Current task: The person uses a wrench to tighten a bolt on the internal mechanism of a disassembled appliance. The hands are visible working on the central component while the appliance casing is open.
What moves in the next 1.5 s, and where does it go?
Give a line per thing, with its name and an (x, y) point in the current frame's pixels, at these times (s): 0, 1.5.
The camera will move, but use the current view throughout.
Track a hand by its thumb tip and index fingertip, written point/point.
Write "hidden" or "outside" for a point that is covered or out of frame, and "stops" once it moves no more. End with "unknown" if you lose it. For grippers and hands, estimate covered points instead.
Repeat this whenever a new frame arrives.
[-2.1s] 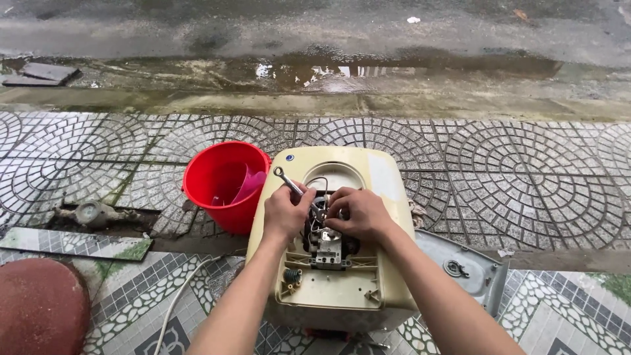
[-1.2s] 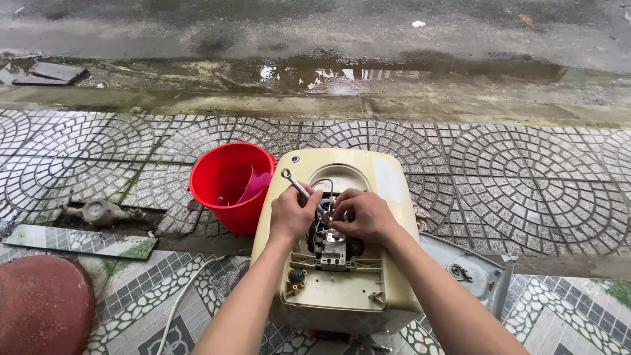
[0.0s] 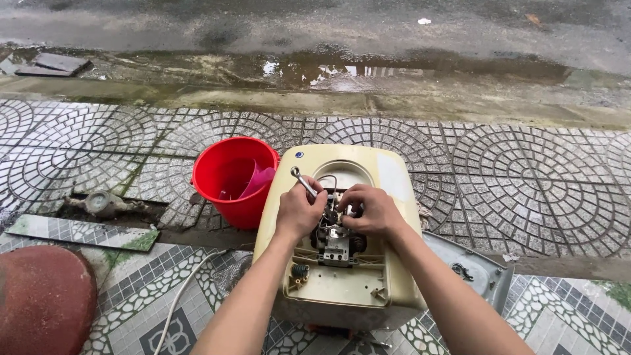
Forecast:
right hand: (343, 219)/(340, 210) (385, 182)/(384, 175)

